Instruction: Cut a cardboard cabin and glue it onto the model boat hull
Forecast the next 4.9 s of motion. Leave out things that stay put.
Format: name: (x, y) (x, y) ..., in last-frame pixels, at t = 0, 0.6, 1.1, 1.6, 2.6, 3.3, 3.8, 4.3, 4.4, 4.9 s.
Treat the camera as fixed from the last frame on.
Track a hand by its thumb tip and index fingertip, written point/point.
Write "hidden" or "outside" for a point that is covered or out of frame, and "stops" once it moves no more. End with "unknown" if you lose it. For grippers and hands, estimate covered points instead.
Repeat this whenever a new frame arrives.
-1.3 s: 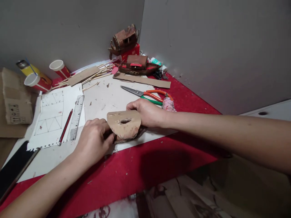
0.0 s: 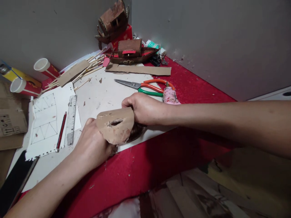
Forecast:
cardboard model boat with unpainted cabin: (116, 127) (117, 127) (118, 126) (119, 130) (119, 135) (118, 144) (88, 125) (85, 122) (91, 126) (93, 135)
left hand: (113, 136)/(121, 133) (112, 136)/(119, 132) (113, 137)/(118, 130) (108, 137)/(109, 137) (105, 140)/(111, 128) (106, 147)/(110, 148) (81, 141)/(81, 131) (84, 134)/(80, 130) (88, 135)/(84, 130) (90, 134)/(84, 132)
right hand: (129, 118)/(127, 118) (127, 119)/(128, 120) (127, 121)/(123, 121) (128, 121)/(123, 122) (125, 128)/(122, 129) (125, 134)/(122, 138) (119, 89)/(127, 104) (111, 102)/(107, 97) (105, 117)/(103, 108) (106, 127)/(105, 124)

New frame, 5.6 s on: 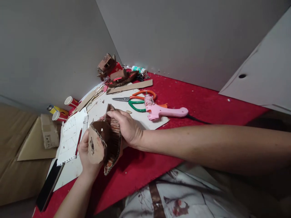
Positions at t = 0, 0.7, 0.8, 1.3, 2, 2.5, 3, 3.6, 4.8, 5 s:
cardboard model boat with unpainted cabin: (107, 139) (107, 137) (105, 137) (100, 138) (100, 139) (101, 137) (103, 138) (104, 138) (92, 123) (98, 116)
left hand: (104, 134)/(102, 129) (105, 132)/(103, 132) (104, 133)/(101, 133) (98, 135)/(98, 135) (103, 134)/(102, 137) (102, 134)/(103, 136) (104, 135)/(101, 136) (104, 136)/(102, 135) (91, 123)/(93, 116) (97, 120)/(97, 109)
right hand: (108, 113)/(107, 120) (107, 113)/(106, 117) (105, 113)/(104, 117) (100, 128)/(108, 128) (97, 139)/(105, 134) (96, 133)/(105, 133) (100, 138)/(109, 139) (104, 141)/(114, 141) (101, 134)/(107, 117) (101, 129)/(103, 112)

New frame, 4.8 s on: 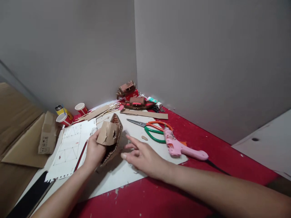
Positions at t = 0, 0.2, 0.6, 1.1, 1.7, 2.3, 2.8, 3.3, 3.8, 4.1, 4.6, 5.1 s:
cardboard model boat with unpainted cabin: (110, 137) (120, 132) (130, 129) (130, 141) (125, 148) (139, 164) (141, 167) (141, 167) (140, 166) (134, 164) (120, 158) (119, 153)
left hand: (111, 138)/(112, 130) (118, 136)/(120, 125) (124, 145)/(109, 116) (118, 127)/(132, 127) (113, 131)/(130, 134) (129, 140)/(145, 140) (129, 140)/(143, 140) (128, 141)/(142, 143) (129, 140)/(140, 142) (127, 137)/(143, 146) (116, 129)/(136, 151) (89, 125)/(98, 128)
right hand: (122, 154)/(125, 136) (123, 148)/(124, 129) (137, 135)/(131, 122) (131, 146)/(123, 139) (141, 130)/(137, 125) (138, 143)/(129, 142) (136, 146)/(133, 148) (135, 147)/(133, 151) (134, 146)/(133, 150) (137, 139)/(132, 135) (146, 146)/(131, 141) (138, 157)/(139, 159)

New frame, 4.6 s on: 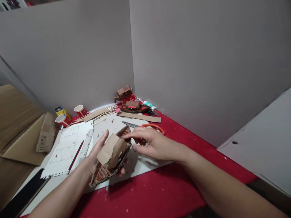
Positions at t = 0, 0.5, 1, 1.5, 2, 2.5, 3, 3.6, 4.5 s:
cardboard model boat with unpainted cabin: (111, 156) (111, 152) (113, 166) (111, 167) (111, 167) (111, 167) (116, 165) (117, 165) (114, 168)
left hand: (109, 129)/(126, 150) (85, 125)/(93, 128) (104, 166)/(94, 144) unknown
right hand: (134, 145)/(121, 140) (128, 156)/(128, 157) (130, 168)/(121, 163) (148, 155)/(151, 165) (182, 160)/(179, 147) (138, 173)/(132, 166) (133, 171)/(134, 177) (133, 174)/(131, 178) (131, 178)/(126, 178)

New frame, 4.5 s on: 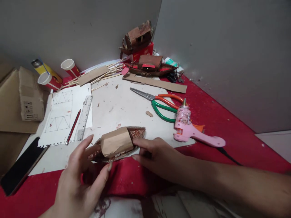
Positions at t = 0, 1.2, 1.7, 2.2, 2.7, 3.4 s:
cardboard model boat with unpainted cabin: (117, 144) (119, 141) (120, 135) (118, 134) (113, 133) (115, 131)
left hand: (105, 164)/(93, 137) (114, 157)/(119, 160) (118, 153)/(122, 145) (118, 150)/(120, 141) (114, 146)/(117, 142) (116, 147)/(118, 147)
right hand: (138, 157)/(132, 157) (128, 157)/(120, 151) (124, 154)/(120, 146) (122, 153)/(120, 142) (115, 155)/(124, 156) (112, 147)/(117, 152)

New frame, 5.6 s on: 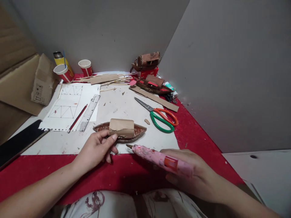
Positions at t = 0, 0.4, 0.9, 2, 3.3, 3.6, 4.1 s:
cardboard model boat with unpainted cabin: (121, 130) (121, 129) (122, 130) (121, 130) (124, 123) (124, 122) (124, 121)
pink hot glue gun: (166, 161) (150, 150) (144, 149) (187, 156) (191, 153) stops
left hand: (119, 135)/(119, 139) (116, 133)/(115, 147) (117, 134)/(115, 149) (117, 135)/(115, 149) (126, 140)/(124, 134) (128, 140)/(124, 133) (129, 138)/(125, 134)

